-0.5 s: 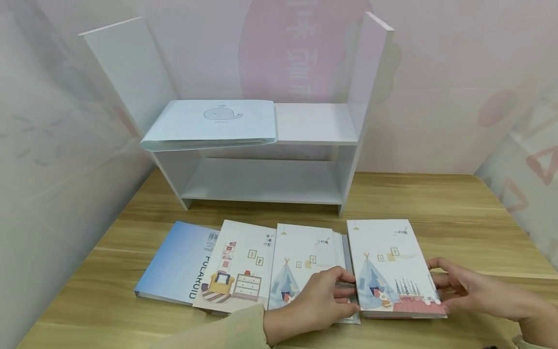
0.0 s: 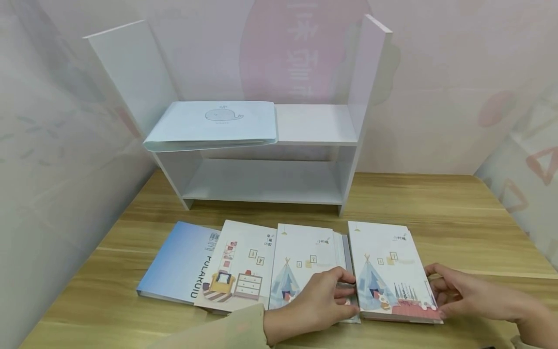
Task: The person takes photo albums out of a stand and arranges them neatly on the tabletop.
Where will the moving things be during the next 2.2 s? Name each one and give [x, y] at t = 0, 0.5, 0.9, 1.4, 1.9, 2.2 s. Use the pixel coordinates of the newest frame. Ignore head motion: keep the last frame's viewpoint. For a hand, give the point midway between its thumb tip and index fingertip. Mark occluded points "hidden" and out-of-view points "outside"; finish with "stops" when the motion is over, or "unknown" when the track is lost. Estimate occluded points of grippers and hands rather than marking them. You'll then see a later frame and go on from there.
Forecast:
left hand: [351, 297] [349, 296] [344, 290] [334, 283] [299, 259] unknown

